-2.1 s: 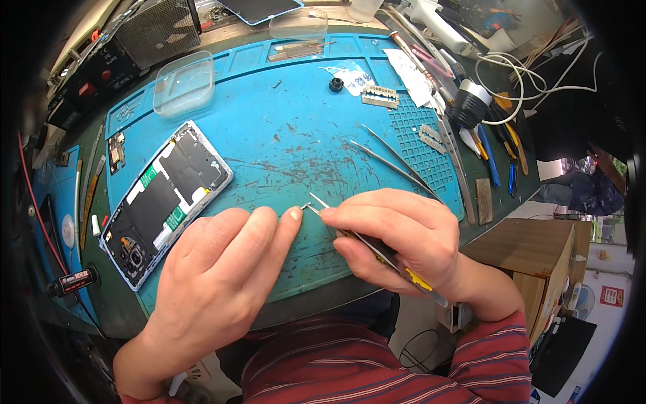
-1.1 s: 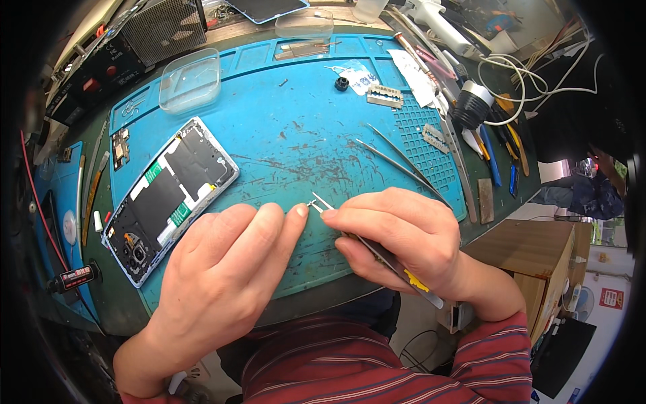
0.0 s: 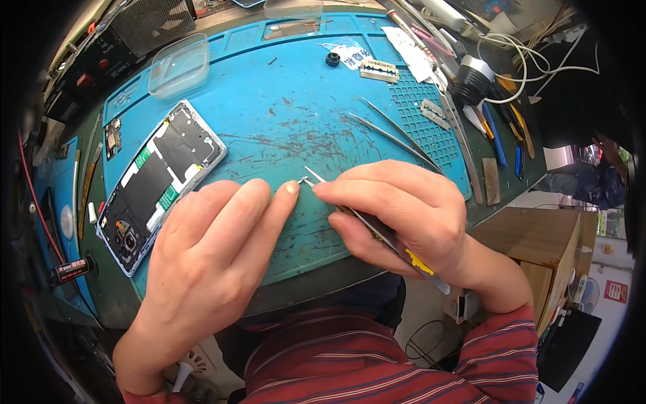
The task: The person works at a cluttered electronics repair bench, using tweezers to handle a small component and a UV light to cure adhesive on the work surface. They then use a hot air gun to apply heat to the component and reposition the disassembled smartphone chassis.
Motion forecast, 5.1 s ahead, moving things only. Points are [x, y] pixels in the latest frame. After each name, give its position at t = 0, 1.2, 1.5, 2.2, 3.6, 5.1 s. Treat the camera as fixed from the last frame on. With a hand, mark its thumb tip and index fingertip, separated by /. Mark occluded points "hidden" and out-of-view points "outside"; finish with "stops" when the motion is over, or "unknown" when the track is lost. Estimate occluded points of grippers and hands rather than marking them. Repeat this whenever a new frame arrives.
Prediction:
metal tweezers with yellow band: [378, 232] [377, 233] [375, 234] [380, 231] [378, 39] [378, 39]
black UV curing lamp: [471, 81] [471, 81] [471, 81] [471, 81] hidden [432, 200]
left hand: [242, 240]/[286, 190] [253, 237]/[281, 188] [253, 237]/[281, 188] [252, 238]/[284, 186] [258, 238]/[288, 192] [259, 240]/[289, 193]
right hand: [336, 215]/[327, 190] [333, 217]/[325, 189] [336, 218]/[321, 191] [334, 218]/[324, 185] [397, 37]/[381, 14] [409, 229]/[448, 193]

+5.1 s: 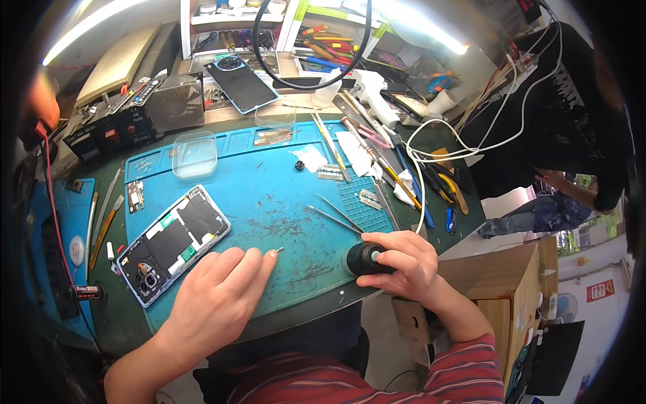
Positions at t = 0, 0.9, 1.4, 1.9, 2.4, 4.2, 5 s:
black UV curing lamp: [367, 259] [287, 237] [287, 238] [285, 233] [293, 232] hidden [295, 233]
left hand: [247, 289]/[269, 257] [252, 290]/[258, 268] stops
right hand: [355, 281]/[378, 253] [278, 258]/[287, 206] [277, 261]/[286, 211] [277, 251]/[283, 210] [274, 251]/[282, 209] unknown

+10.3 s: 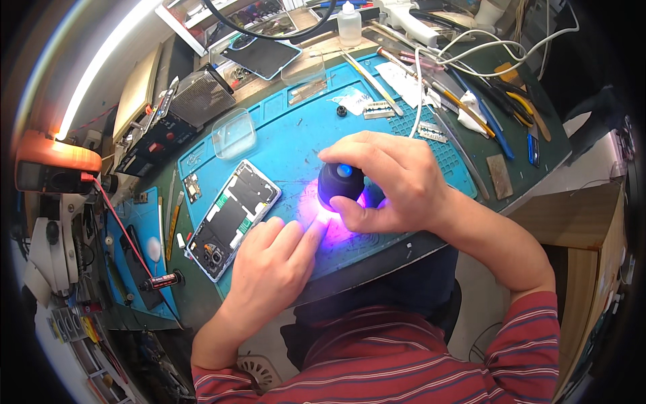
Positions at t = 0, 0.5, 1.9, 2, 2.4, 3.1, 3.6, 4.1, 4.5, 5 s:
black UV curing lamp: [340, 184] [340, 184] [339, 195] [341, 190] [346, 184] [331, 203] stops
small black tube with red and white label: [164, 281] [164, 281] [164, 281] [164, 281] [164, 281] [164, 281] [164, 281] [164, 281] [130, 308] [135, 295]
right hand: [336, 199]/[329, 156] [334, 199]/[329, 155] [335, 207]/[322, 169] [339, 200]/[326, 161] [345, 195]/[333, 156] [353, 261]/[352, 202] [426, 246]/[431, 222] [426, 243]/[439, 210] [427, 241]/[438, 207] [421, 247]/[428, 215]

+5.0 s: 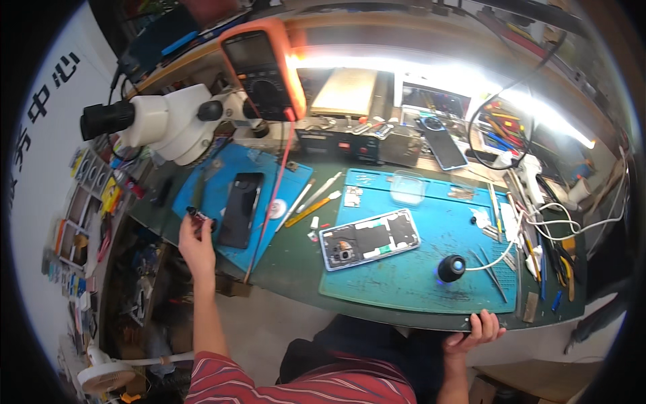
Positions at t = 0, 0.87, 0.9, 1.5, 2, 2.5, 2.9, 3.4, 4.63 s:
left hand: [207, 221]/[196, 211] [335, 161]/[346, 149] [341, 162]/[352, 152] [316, 170]/[338, 165] [308, 174]/[331, 165] [297, 173]/[323, 160] [301, 173]/[325, 161] [301, 172]/[326, 161] [296, 169]/[323, 158]
right hand: [458, 334]/[474, 315] [473, 289]/[483, 265] [468, 286]/[479, 260] [448, 293]/[459, 253] [441, 293]/[445, 254] stops

